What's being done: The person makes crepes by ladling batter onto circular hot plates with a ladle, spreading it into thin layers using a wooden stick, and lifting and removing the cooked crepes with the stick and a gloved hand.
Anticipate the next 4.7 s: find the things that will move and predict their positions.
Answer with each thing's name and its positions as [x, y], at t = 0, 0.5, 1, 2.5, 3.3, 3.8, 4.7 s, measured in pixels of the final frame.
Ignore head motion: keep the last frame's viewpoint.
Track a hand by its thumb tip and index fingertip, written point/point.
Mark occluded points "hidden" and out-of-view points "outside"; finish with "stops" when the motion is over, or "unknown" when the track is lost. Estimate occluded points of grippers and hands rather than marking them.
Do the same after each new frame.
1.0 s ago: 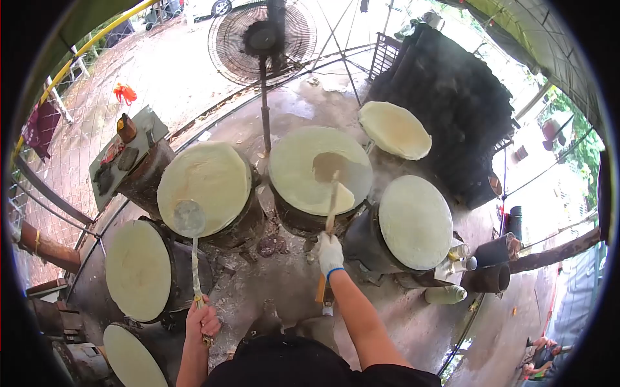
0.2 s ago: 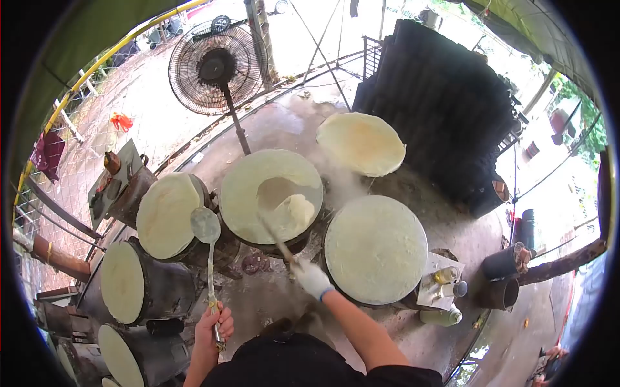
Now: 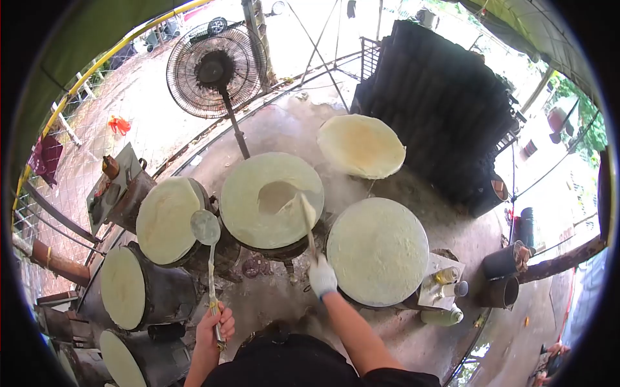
metal ladle: [210, 257] [196, 257] [206, 264] [218, 235] [117, 319] [94, 345] [103, 317]
flat wooden stick: [312, 247] [299, 248] [297, 251] [299, 240] [162, 267] [126, 261] [181, 192]
large thin round crepe: [122, 287] [122, 287] [122, 287] [122, 287] [122, 287] [122, 287] [159, 222]
left hand: [216, 311]/[221, 308] [201, 304]/[202, 299] [207, 304]/[207, 300] [228, 275]/[225, 278] [129, 334]/[130, 334] [105, 356]/[105, 355] [112, 331]/[113, 333]
right hand: [314, 258]/[319, 254] [294, 239]/[297, 233] [294, 253]/[297, 247] [299, 249]/[298, 240] [163, 278]/[167, 279] [126, 271]/[133, 268] [174, 201]/[181, 202]

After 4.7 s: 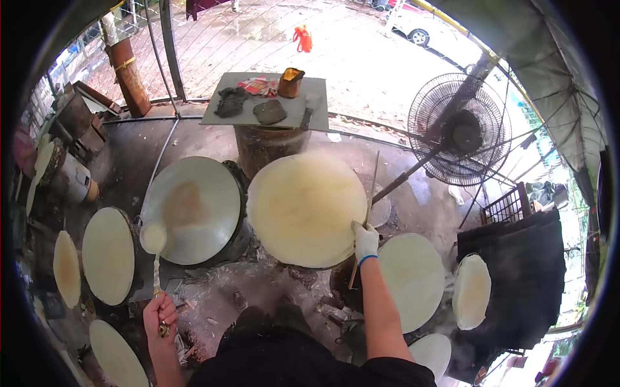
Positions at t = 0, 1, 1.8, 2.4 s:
metal ladle: [156, 265] [125, 323] outside outside
flat wooden stick: [366, 221] [222, 143] hidden [72, 295]
large thin round crepe: [307, 208] [244, 217] [63, 259] [66, 271]
large thin round crepe: hidden [253, 215] [64, 257] [67, 271]
left hand: [160, 294]/[160, 298] [137, 345]/[139, 346] outside outside
right hand: [354, 222]/[354, 224] [236, 189]/[251, 178] [30, 247]/[30, 240] [70, 290]/[70, 288]

